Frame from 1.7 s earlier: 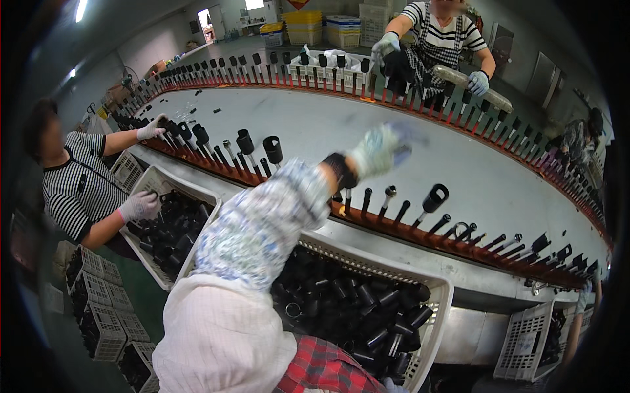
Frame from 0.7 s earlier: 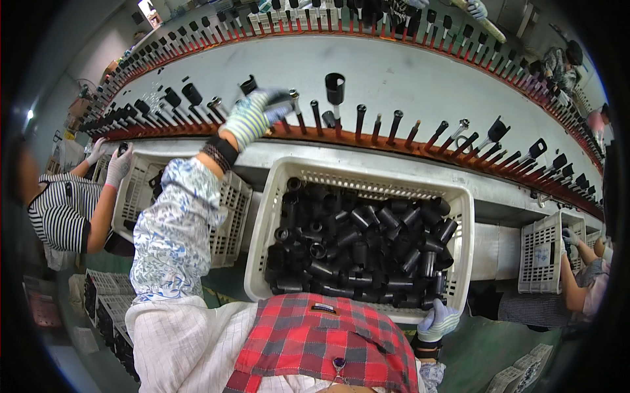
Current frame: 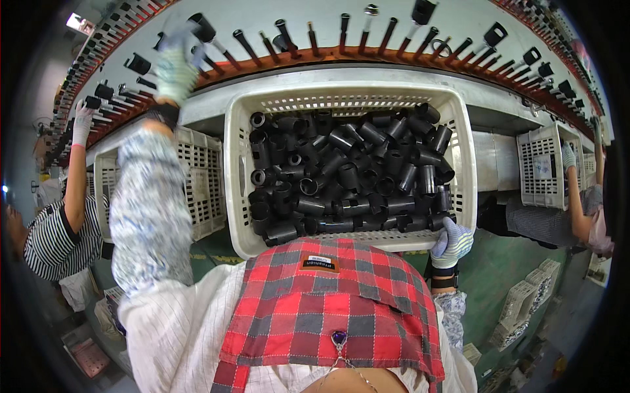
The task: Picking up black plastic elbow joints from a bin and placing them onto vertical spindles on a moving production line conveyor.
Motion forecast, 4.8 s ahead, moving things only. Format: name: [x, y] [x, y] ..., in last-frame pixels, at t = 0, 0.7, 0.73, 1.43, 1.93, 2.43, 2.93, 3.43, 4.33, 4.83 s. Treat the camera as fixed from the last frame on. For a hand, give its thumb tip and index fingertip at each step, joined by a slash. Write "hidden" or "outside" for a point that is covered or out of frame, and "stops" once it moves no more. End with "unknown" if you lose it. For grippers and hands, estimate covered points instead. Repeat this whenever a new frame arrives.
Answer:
black plastic elbow joint: [179, 44] [250, 7] [253, 3] [186, 41] [186, 41] hidden hidden hidden hidden hidden
black plastic elbow joint: hidden hidden hidden hidden [423, 123] [393, 15] [320, 4] [208, 29] hidden hidden
black plastic elbow joint: hidden hidden hidden hidden hidden hidden hidden [419, 174] [305, 11] [278, 15]
left hand: [201, 50]/[195, 31] [273, 21]/[266, 15] [270, 7]/[263, 2] [226, 55]/[203, 43] [403, 137]/[424, 125] [418, 27]/[412, 17] [342, 5]/outside [408, 205]/[423, 183] [323, 16]/[312, 10] [298, 20]/[285, 14]
right hand: [444, 232]/[446, 220] [437, 242]/[439, 231] [437, 244]/[440, 233] [433, 234]/[437, 226] [432, 234]/[434, 228] [437, 240]/[438, 230] [435, 231]/[443, 224] [440, 227]/[446, 223] [425, 224]/[427, 225] [431, 229]/[434, 225]

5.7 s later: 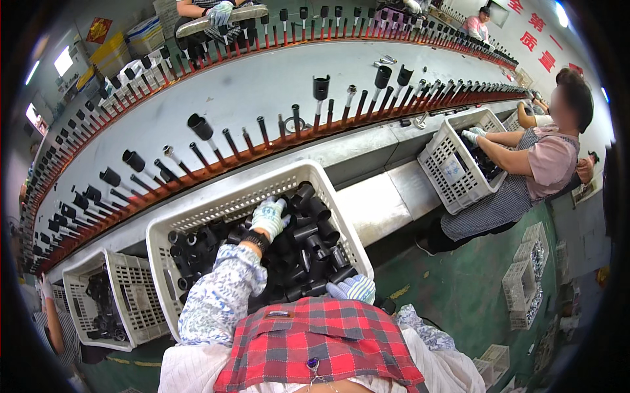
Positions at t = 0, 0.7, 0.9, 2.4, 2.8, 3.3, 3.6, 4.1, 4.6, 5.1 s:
black plastic elbow joint: [282, 207] [193, 91] [265, 70] [161, 110] [161, 110] hidden hidden hidden hidden hidden
black plastic elbow joint: hidden hidden hidden [362, 198] [268, 82] [214, 108] [175, 119] [175, 119] hidden hidden
black plastic elbow joint: hidden hidden hidden hidden hidden hidden [355, 169] [317, 145] [196, 122] [181, 129]
left hand: [290, 221]/[284, 208] [228, 106]/[217, 95] [292, 106]/[283, 91] [349, 225]/[351, 204] [272, 92]/[255, 79] [228, 122]/[209, 115] [332, 179]/[326, 159] [313, 161]/[307, 156] [193, 131]/[186, 127] [301, 204]/[298, 184]
right hand: [333, 298]/[332, 288] [346, 298]/[340, 288] [340, 302]/[338, 294] [378, 281]/[377, 270] [385, 276]/[380, 268] [379, 274]/[378, 264] [381, 273]/[381, 264] [387, 269]/[384, 259] [384, 278]/[379, 267] [379, 265]/[384, 259]

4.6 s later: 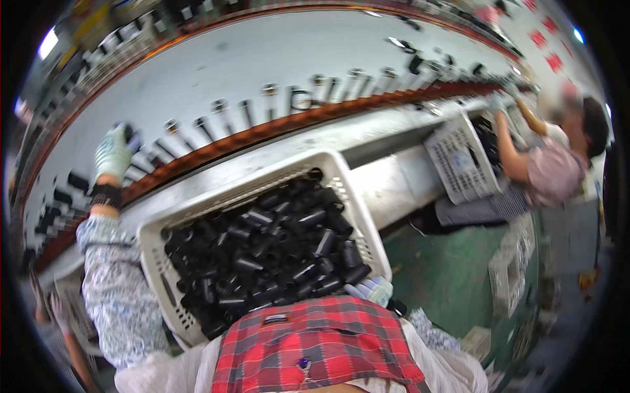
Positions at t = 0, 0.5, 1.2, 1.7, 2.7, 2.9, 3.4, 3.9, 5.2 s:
black plastic elbow joint: [128, 136] [106, 159] hidden hidden hidden hidden hidden hidden hidden
black plastic elbow joint: hidden hidden [261, 247] [85, 172] [50, 230] [50, 230] [50, 230] [50, 230] hidden
black plastic elbow joint: hidden hidden hidden hidden [187, 238] [194, 248] [68, 186] [50, 219] hidden
left hand: [135, 137]/[128, 132] [259, 217]/[257, 192] [276, 261]/[278, 239] [95, 161]/[87, 167] [203, 256]/[198, 247] [210, 256]/[199, 244] [74, 182]/[69, 182] [89, 232]/[79, 220] [97, 171]/[80, 171]
right hand: [354, 299]/[348, 289] [347, 291]/[352, 287] [356, 287]/[351, 279] [366, 290]/[365, 276] [362, 289]/[359, 276] [362, 290]/[358, 279] [295, 290]/[293, 274] [235, 263]/[240, 252] [277, 288]/[268, 267]

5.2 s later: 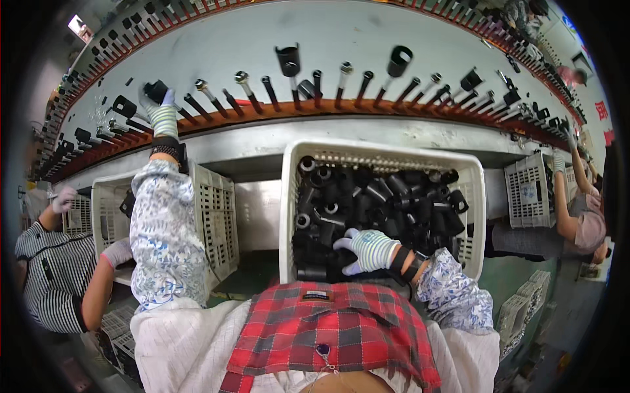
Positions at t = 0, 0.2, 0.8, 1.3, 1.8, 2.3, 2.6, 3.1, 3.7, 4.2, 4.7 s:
black plastic elbow joint: hidden hidden [381, 200] [251, 62] [309, 55] [309, 55] hidden hidden hidden hidden hidden
black plastic elbow joint: hidden [345, 242] [345, 242] [399, 216] [448, 194] [508, 175] [512, 178] [531, 116] [539, 118] [548, 121] [548, 121]
black plastic elbow joint: hidden hidden hidden hidden hidden [573, 165] [533, 108] [508, 91] [448, 80] [502, 92] [502, 92]
left hand: [170, 91]/[149, 85] [261, 132]/[266, 115] [367, 214]/[367, 193] [251, 56]/[231, 52] [298, 85]/[273, 68] [505, 160]/[505, 149] [463, 86]/[460, 77] [436, 73]/[431, 59] [383, 71]/[361, 62] [470, 221]/[466, 205] [479, 211]/[465, 197]
right hand: [349, 267]/[343, 243] [355, 264]/[349, 243] [385, 253]/[369, 237] [422, 218]/[414, 205] [486, 200]/[482, 182] [525, 185]/[520, 170] [521, 179]/[515, 171] [528, 112]/[526, 110] [481, 92]/[482, 81] [501, 201]/[500, 189] [503, 197]/[500, 186]

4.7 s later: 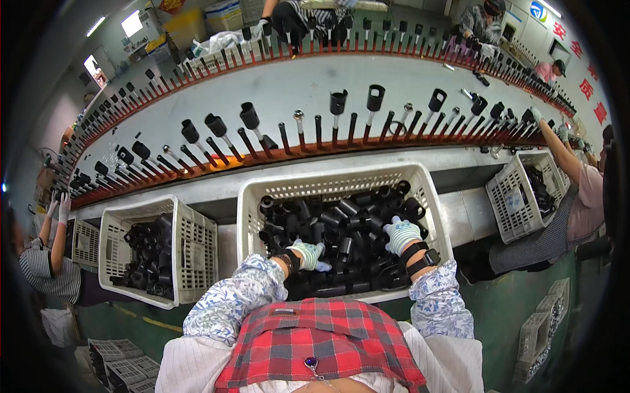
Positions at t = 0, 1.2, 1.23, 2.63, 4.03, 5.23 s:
black plastic elbow joint: [323, 255] [332, 108] [328, 108] [192, 129] hidden hidden
black plastic elbow joint: [388, 226] [411, 214] [417, 203] [255, 113] hidden hidden
black plastic elbow joint: hidden hidden hidden [376, 222] [381, 112] [266, 120]
left hand: [330, 271]/[321, 252] [347, 108]/[336, 105] [342, 109]/[331, 106] [372, 244]/[376, 225] [378, 121]/[371, 107] [288, 131]/[277, 133]
right hand: [390, 248]/[388, 233] [426, 191]/[426, 189] [434, 185]/[432, 183] [436, 227]/[433, 209] [462, 196]/[462, 191] [425, 108]/[427, 97]

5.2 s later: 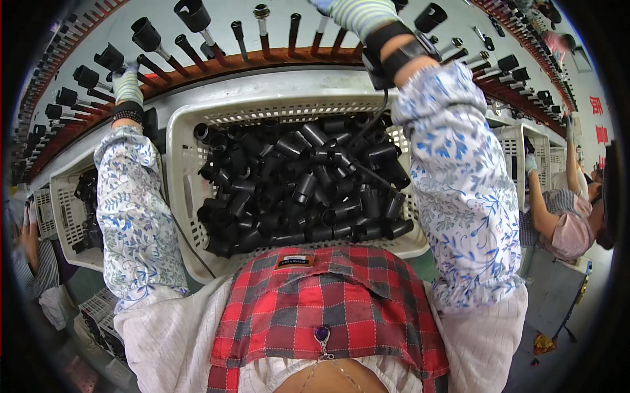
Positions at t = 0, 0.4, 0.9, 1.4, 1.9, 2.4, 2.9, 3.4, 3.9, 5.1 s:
black plastic elbow joint: hidden hidden [316, 128] outside [221, 8] [221, 8] hidden hidden hidden hidden
black plastic elbow joint: hidden hidden hidden hidden hidden [327, 151] outside outside stops
black plastic elbow joint: hidden hidden hidden hidden hidden hidden hidden hidden [397, 95] outside
left hand: [137, 59]/[130, 63] [286, 175]/[295, 156] [311, 145]/[318, 116] [308, 8]/outside [312, 173]/[314, 164] [311, 167]/[319, 135] [343, 4]/outside [333, 124]/[344, 106] [384, 111]/[388, 79] [377, 180]/[393, 169]
right hand: outside [437, 222]/[442, 205] [396, 235]/[401, 226] [394, 246]/[401, 236] [398, 237]/[402, 231] [393, 241]/[400, 235] [392, 246]/[399, 238] [399, 238]/[404, 233] [394, 243]/[400, 237] [395, 245]/[402, 240]

